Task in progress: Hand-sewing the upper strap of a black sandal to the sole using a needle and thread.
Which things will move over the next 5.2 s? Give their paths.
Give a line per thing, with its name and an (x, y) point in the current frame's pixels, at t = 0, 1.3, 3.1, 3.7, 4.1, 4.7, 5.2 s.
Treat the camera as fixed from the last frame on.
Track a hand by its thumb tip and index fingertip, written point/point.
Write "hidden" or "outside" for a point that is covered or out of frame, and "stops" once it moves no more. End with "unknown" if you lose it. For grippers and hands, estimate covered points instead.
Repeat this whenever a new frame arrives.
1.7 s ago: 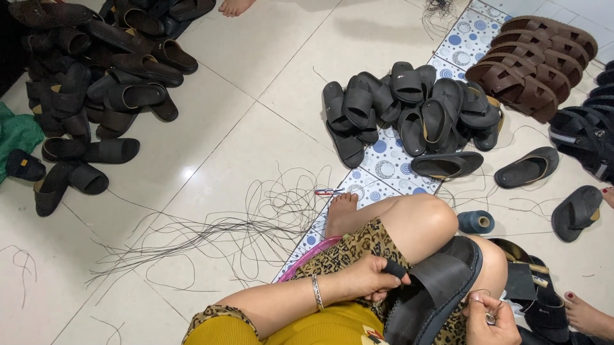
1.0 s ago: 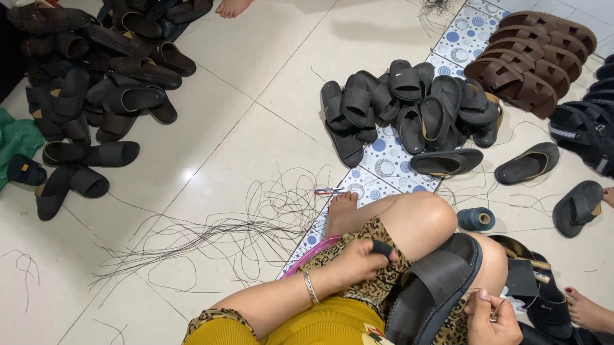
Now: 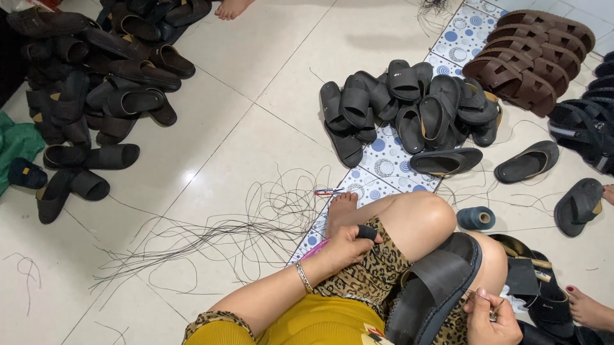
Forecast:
sewing awl needle: (492, 314) (493, 315) hidden (488, 335) (482, 324) (473, 310) (475, 318)
black sewing thread: (473, 292) (474, 293) outside hidden hidden hidden hidden
left hand: (373, 244)/(381, 241) (375, 243)/(382, 241) (383, 265)/(388, 264) (402, 302)/(369, 287) (377, 318)/(359, 318) (430, 316)/(467, 258) (436, 318)/(476, 266)

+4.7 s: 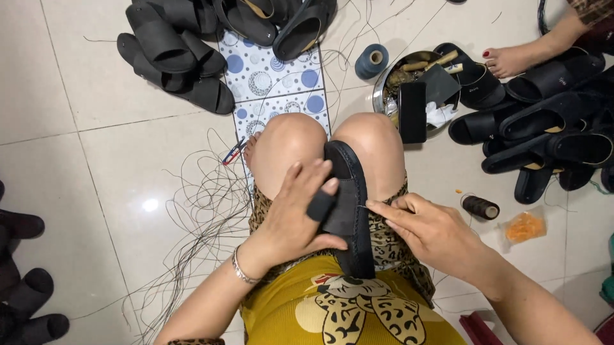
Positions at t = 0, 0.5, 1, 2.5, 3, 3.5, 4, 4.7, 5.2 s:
black slide sandal: (349, 208) (349, 207) (350, 207) (360, 201) (354, 206) (351, 213) (347, 215) stops
sewing awl needle: (382, 210) (391, 210) (364, 194) (388, 191) (386, 187) (378, 199) (374, 201) (377, 206) (375, 210)
left hand: (349, 251)/(338, 179) (359, 239)/(352, 178) (356, 241)/(348, 176) (352, 218)/(344, 221) (348, 234)/(344, 236) (323, 254)/(310, 258) (328, 236)/(332, 234) (347, 222)/(346, 223) (348, 218)/(348, 216)
right hand: (393, 221)/(370, 204) (406, 222)/(369, 201) (367, 205)/(362, 189) (387, 202)/(373, 161) (385, 195)/(368, 151) (379, 209)/(367, 171) (372, 207)/(360, 172) (374, 215)/(363, 179) (373, 218)/(362, 180)

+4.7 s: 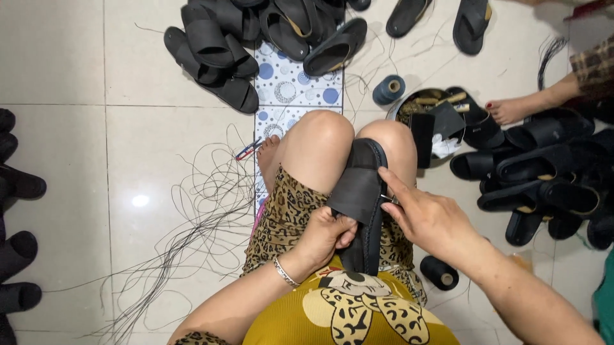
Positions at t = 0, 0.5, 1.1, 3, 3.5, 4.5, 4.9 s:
sewing awl needle: (390, 199) (388, 202) (476, 224) hidden (401, 205) hidden hidden
left hand: (355, 219)/(354, 220) (356, 217)/(357, 214) (352, 219)/(343, 225) (318, 224)/(313, 228) (341, 234)/(328, 220) (327, 261)/(307, 265) (234, 212)/(230, 225)
right hand: (386, 207)/(381, 173) (386, 209)/(380, 174) (464, 239)/(462, 186) (493, 141)/(489, 133) (393, 208)/(392, 195) (419, 164)/(410, 182) (444, 179)/(446, 177)

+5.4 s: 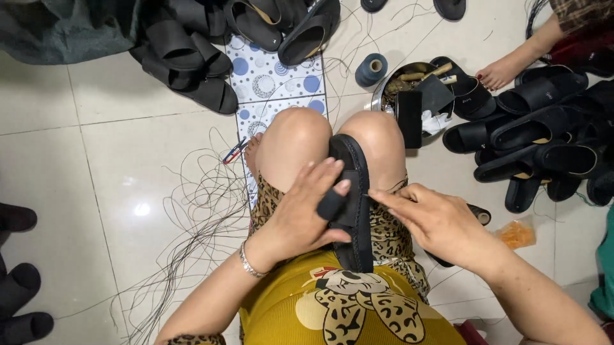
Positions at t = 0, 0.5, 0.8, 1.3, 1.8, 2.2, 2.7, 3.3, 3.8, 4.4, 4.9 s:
sewing awl needle: (391, 199) (394, 199) hidden hidden hidden (416, 195) (374, 199) (387, 198) (401, 197) (476, 162) (393, 192)
black sewing thread: hidden hidden hidden hidden hidden (385, 188) (383, 178) (389, 176) (390, 179) (390, 182) (402, 176)
left hand: (353, 241)/(349, 178) (362, 223)/(359, 175) (356, 218)/(350, 173) (331, 243)/(335, 236) (352, 212)/(343, 216) (328, 234)/(331, 225) (293, 228)/(300, 218) (303, 230)/(305, 220) (330, 238)/(301, 246) (220, 210)/(195, 194) (355, 228)/(353, 166)
right hand: (396, 210)/(373, 192) (400, 209)/(374, 197) (368, 197)/(366, 190) (371, 195)/(377, 187) (372, 192)/(381, 182) (406, 209)/(397, 199) (385, 191)/(377, 184) (481, 183)/(479, 161) (383, 193)/(367, 198) (461, 167)/(465, 134) (394, 205)/(374, 191)

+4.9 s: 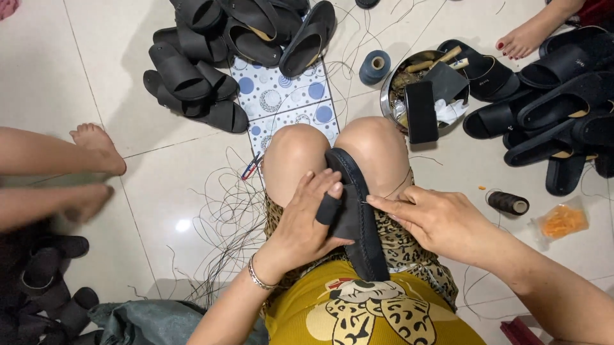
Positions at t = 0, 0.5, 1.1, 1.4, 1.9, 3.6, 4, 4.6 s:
black slide sandal: (355, 213) (353, 213) (360, 219) (370, 198) (367, 200) (339, 197) (342, 194) (351, 191)
sewing awl needle: (391, 201) (367, 202) (384, 193) (406, 169) (411, 188) hidden (370, 181) (384, 175)
left hand: (357, 242)/(342, 183) (360, 236)/(348, 182) (352, 262)/(344, 189) (343, 218)/(330, 196) (347, 217)/(349, 214) (313, 163)/(318, 160) (318, 181)/(317, 173) (339, 185)/(328, 188)
right hand: (394, 216)/(373, 202) (388, 212)/(372, 204) (388, 202)/(374, 168) (410, 178)/(392, 149) (406, 190)/(396, 159) unknown

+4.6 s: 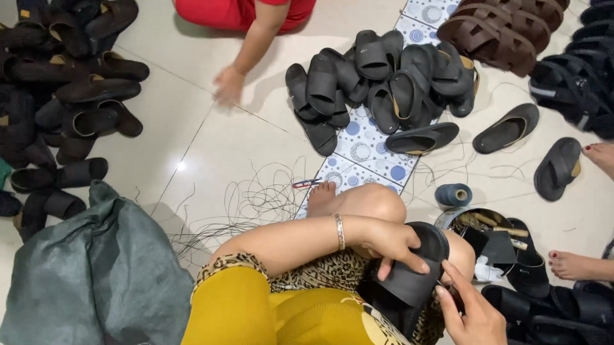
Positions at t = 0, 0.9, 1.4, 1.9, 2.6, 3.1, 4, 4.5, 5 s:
black slide sandal: (410, 275) (409, 270) (411, 267) (420, 269) (417, 271) (418, 275) (450, 282) (448, 274) (429, 277)
sewing awl needle: (445, 286) (442, 286) (441, 283) (447, 287) (440, 289) (499, 318) (468, 307) (441, 286) (454, 297)
left hand: (429, 271)/(408, 263) (395, 229)/(395, 227) (356, 205)/(362, 208) (414, 253)/(424, 254) (412, 254)/(427, 260) (410, 256)/(411, 253) (461, 269)/(462, 252) (468, 264)/(449, 248) (419, 251)/(403, 245)
right hand: (441, 289)/(444, 261) (438, 291)/(441, 266) (439, 288)/(437, 266) (442, 292)/(449, 269) (437, 301)/(446, 271) (505, 343)/(498, 308) (464, 314)/(450, 291) (443, 298)/(436, 276) (447, 301)/(452, 283)

